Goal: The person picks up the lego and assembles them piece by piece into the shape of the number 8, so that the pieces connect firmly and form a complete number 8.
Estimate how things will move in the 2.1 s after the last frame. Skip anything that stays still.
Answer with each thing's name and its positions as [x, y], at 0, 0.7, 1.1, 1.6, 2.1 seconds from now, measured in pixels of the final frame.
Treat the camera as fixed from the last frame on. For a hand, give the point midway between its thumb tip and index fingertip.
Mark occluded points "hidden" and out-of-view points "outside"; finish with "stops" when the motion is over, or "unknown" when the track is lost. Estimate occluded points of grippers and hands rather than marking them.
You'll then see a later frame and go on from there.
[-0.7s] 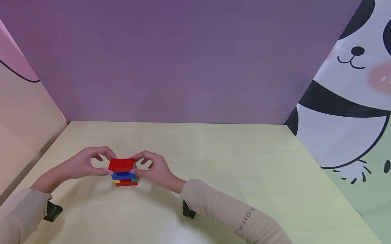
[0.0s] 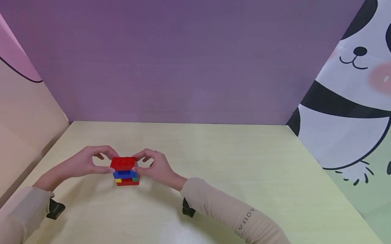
lego figure-eight assembly: [126, 171] [127, 167] [127, 164] [128, 162] [127, 161]
left hand: [127, 163] [130, 157] [131, 155] [131, 154] [132, 151]
right hand: [143, 161] [145, 153] [147, 149] [147, 149] [147, 153]

